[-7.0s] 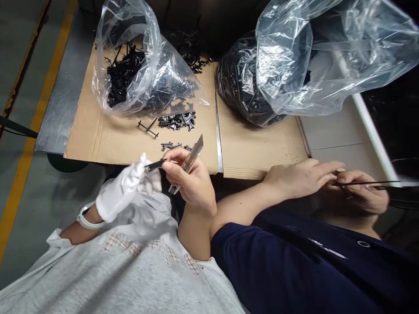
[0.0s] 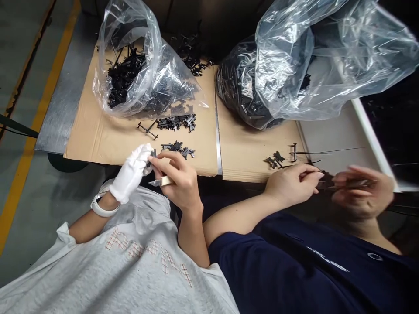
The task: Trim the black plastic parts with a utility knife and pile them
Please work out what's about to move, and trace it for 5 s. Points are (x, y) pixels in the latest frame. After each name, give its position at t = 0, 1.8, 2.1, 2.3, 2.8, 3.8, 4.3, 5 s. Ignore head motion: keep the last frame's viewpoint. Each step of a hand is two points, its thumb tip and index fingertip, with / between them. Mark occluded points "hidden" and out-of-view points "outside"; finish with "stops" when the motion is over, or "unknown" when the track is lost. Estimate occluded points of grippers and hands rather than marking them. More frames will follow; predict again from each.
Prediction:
utility knife: (161, 181) (180, 175) (185, 170) (183, 168) (194, 140) (178, 166) (182, 173) (164, 184)
small black plastic part: (151, 159) (155, 179) (155, 176) (157, 171) hidden hidden hidden hidden
small black plastic part: hidden hidden hidden hidden hidden (156, 154) (152, 171) (149, 174)
left hand: (151, 153)/(151, 151) (155, 163)/(143, 192) (151, 160)/(149, 177) (156, 166)/(147, 180) (140, 148)/(137, 152) (150, 148)/(146, 160) unknown
right hand: (157, 168)/(147, 158) (152, 178)/(148, 168) (157, 167)/(164, 174) (160, 163)/(161, 173) (179, 137)/(181, 143) (158, 161)/(153, 151) (162, 166)/(153, 163) (154, 189)/(142, 161)

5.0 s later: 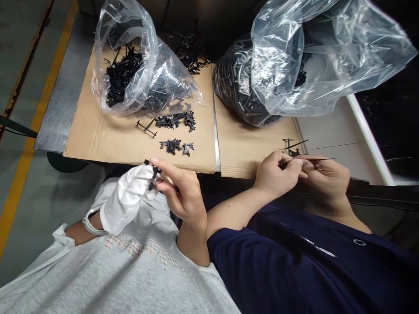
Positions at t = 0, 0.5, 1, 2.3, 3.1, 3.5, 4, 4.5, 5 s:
utility knife: (162, 180) (168, 181) (188, 165) (182, 162) (159, 176) (156, 174) (180, 163) (181, 161) (182, 138)
small black plastic part: hidden hidden hidden (155, 157) (149, 169) (144, 168) (151, 169) (152, 163) (170, 142)
right hand: (153, 185)/(141, 157) (163, 191)/(147, 155) (163, 161)/(162, 174) (157, 159)/(155, 154) (152, 178)/(139, 154) (149, 177)/(134, 154) (149, 169)/(140, 160) (155, 156)/(151, 153) (174, 137)/(173, 136)

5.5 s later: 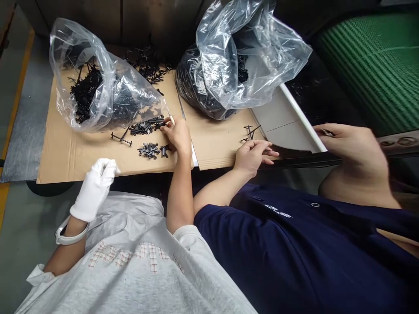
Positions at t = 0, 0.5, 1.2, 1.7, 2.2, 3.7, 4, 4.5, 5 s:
utility knife: (171, 119) (156, 168) (137, 184) (144, 183) (154, 176) (155, 160) (151, 163) (137, 175) (131, 188)
small black plastic part: (164, 125) (132, 166) (131, 179) (135, 180) (131, 181) hidden hidden hidden hidden
small black plastic part: hidden hidden hidden hidden hidden (128, 166) (128, 166) (121, 168) (124, 185)
right hand: (163, 127)/(162, 124) (133, 162)/(127, 160) (134, 187)/(118, 162) (139, 196)/(119, 163) (128, 179)/(117, 171) (128, 162)/(136, 166) (124, 166)/(134, 171) (131, 178)/(122, 164) (126, 192)/(111, 173)

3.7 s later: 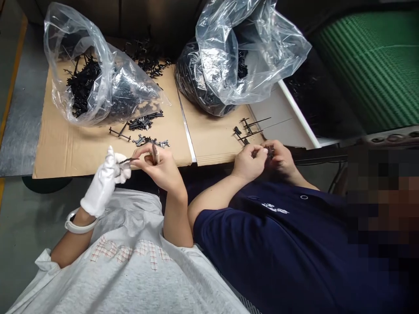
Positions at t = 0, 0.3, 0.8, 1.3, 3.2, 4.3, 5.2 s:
utility knife: (155, 154) (151, 158) (137, 170) (131, 182) (149, 173) (153, 123) (150, 117)
small black plastic part: (127, 160) (128, 161) (120, 163) (124, 180) (127, 172) hidden hidden
smaller clear bag of black parts: (100, 76) (100, 76) (100, 76) (100, 76) (100, 76) (100, 76) (98, 67)
left hand: (119, 146)/(126, 166) (126, 151)/(121, 170) (113, 150)/(117, 162) (123, 163)/(123, 161) unknown
right hand: (128, 157)/(135, 161) (123, 161)/(133, 165) (131, 172)/(122, 159) (126, 186)/(110, 167) (126, 178)/(125, 172) (147, 129)/(148, 121) (144, 123)/(146, 114)

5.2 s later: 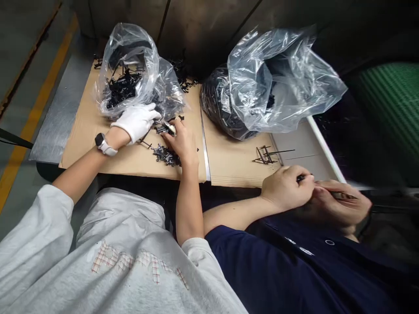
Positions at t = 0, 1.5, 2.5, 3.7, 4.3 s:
utility knife: (171, 128) (170, 177) (165, 189) (188, 174) (175, 157)
small black plastic part: hidden (157, 166) (154, 186) (153, 184) (155, 159)
left hand: (151, 120)/(159, 118) (159, 167)/(152, 179) (163, 177)/(162, 200) (162, 171)/(136, 197) (136, 155)/(131, 167)
right hand: (164, 133)/(168, 125) (164, 183)/(153, 153) (160, 197)/(147, 169) (164, 172)/(149, 169) (154, 155)/(157, 164)

